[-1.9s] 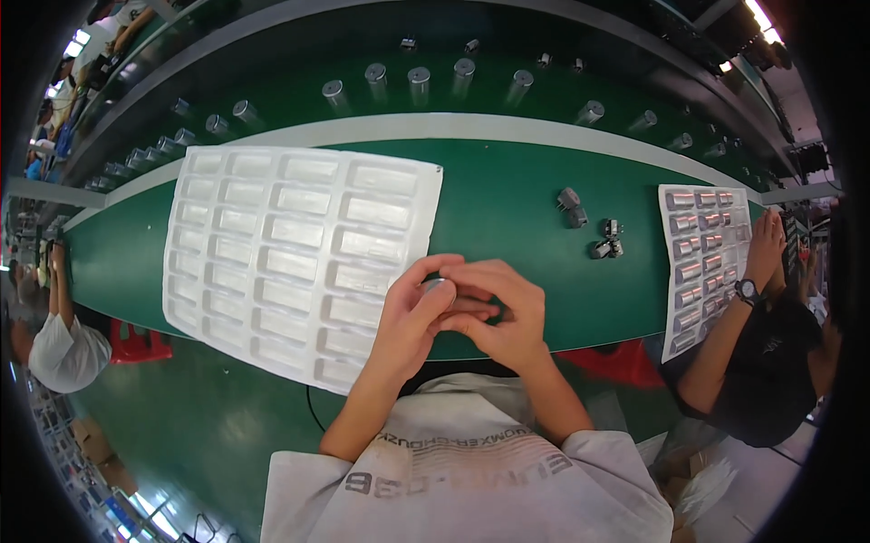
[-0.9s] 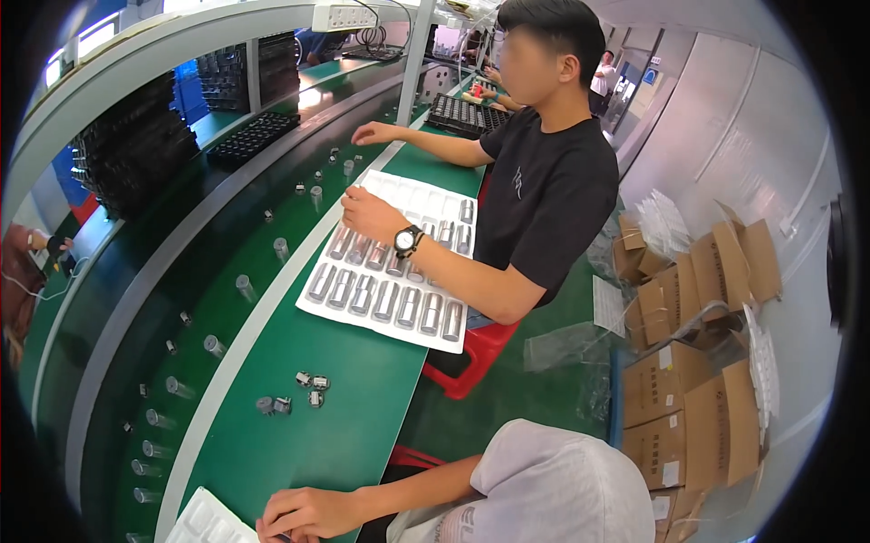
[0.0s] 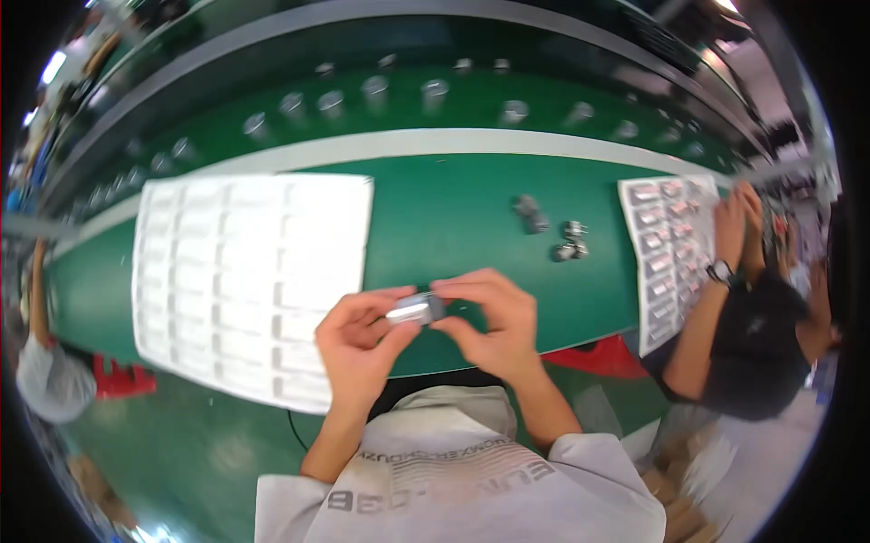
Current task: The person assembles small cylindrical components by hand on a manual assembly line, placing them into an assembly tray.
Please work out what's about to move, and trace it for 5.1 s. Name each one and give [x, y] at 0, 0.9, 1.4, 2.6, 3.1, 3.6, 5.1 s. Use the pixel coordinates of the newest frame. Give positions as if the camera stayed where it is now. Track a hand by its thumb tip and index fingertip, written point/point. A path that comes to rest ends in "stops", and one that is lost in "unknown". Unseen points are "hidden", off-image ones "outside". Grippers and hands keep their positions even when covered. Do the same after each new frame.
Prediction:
silver cylinder with grey cap: [416, 311] [416, 317] [400, 317] [401, 315] [442, 307] [427, 308] hidden
left hand: [412, 325]/[392, 301] [405, 338]/[383, 318] [387, 330]/[366, 312] [367, 314]/[369, 310] [425, 326]/[420, 300] [419, 325]/[408, 298] [344, 344]/[318, 307]
right hand: [434, 321]/[439, 288] [427, 320]/[433, 313] [401, 325]/[412, 317] [390, 336]/[396, 294] [433, 331]/[435, 293] [423, 351]/[436, 338] [334, 93]/[320, 81]

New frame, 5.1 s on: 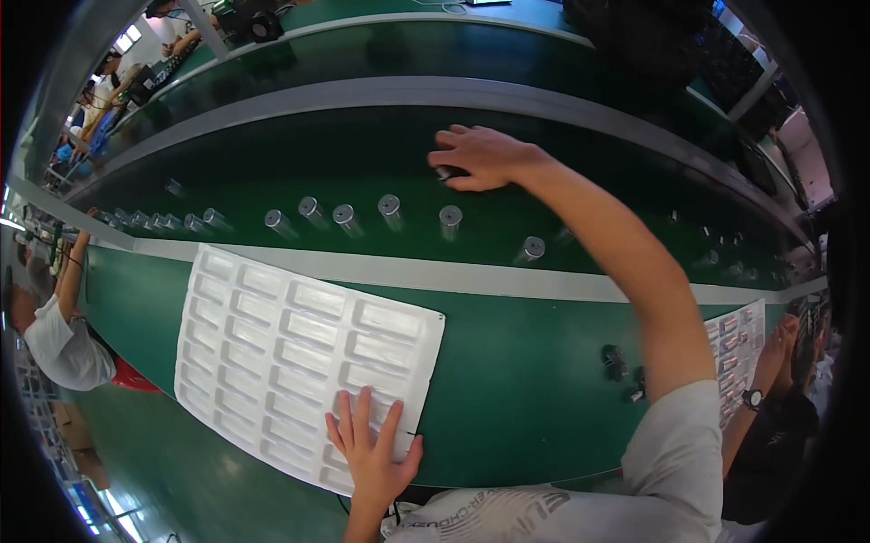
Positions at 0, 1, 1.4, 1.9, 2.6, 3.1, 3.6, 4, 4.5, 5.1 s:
small black and silver components: [443, 172] [591, 176] [605, 169] [584, 368] [636, 370] stops
small black and silver components: hidden hidden hidden [674, 224] [674, 224] [663, 212] [702, 221] [690, 231] [687, 237] [693, 194]
left hand: [415, 440]/[401, 406] [405, 437]/[392, 403] [409, 426]/[397, 398] [495, 372]/[522, 353] [621, 228]/[621, 193] [660, 228]/[674, 199] [699, 227]/[720, 219] [697, 242]/[706, 238] [690, 248]/[692, 234] [703, 215]/[691, 201]
right hand: [452, 183]/[439, 165] [586, 188]/[587, 170] [603, 177]/[603, 161] [576, 373]/[585, 356] [645, 422]/[653, 417] [637, 428]/[643, 425] [757, 357]/[760, 348] [767, 345]/[772, 339] [759, 346]/[762, 336] [661, 387]/[682, 368]

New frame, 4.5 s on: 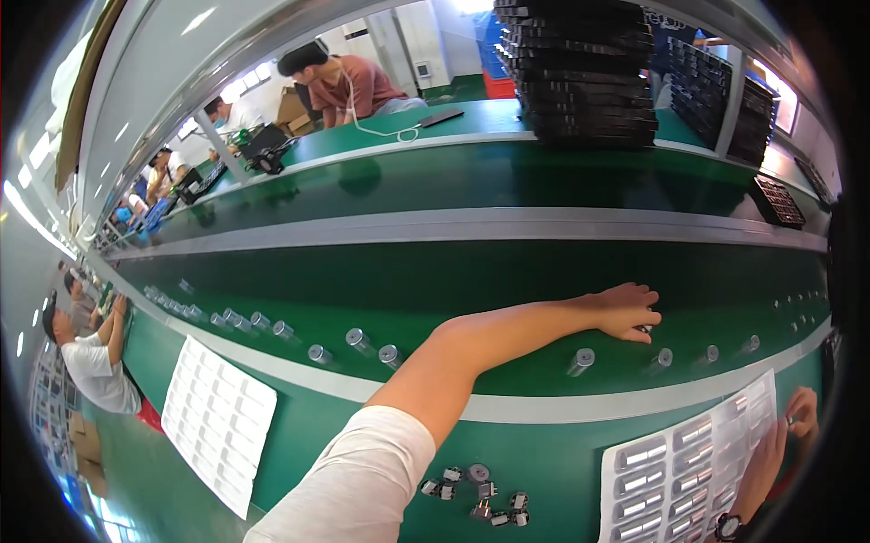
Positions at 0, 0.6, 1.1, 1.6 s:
small black and silver components: [644, 326] [629, 272] [521, 471] [523, 461]
left hand: [643, 340]/[645, 321] [635, 298]/[620, 283] [526, 490]/[532, 469] [327, 446]/[306, 411]
right hand: [767, 434]/[774, 418] [528, 518]/[565, 501] outside outside

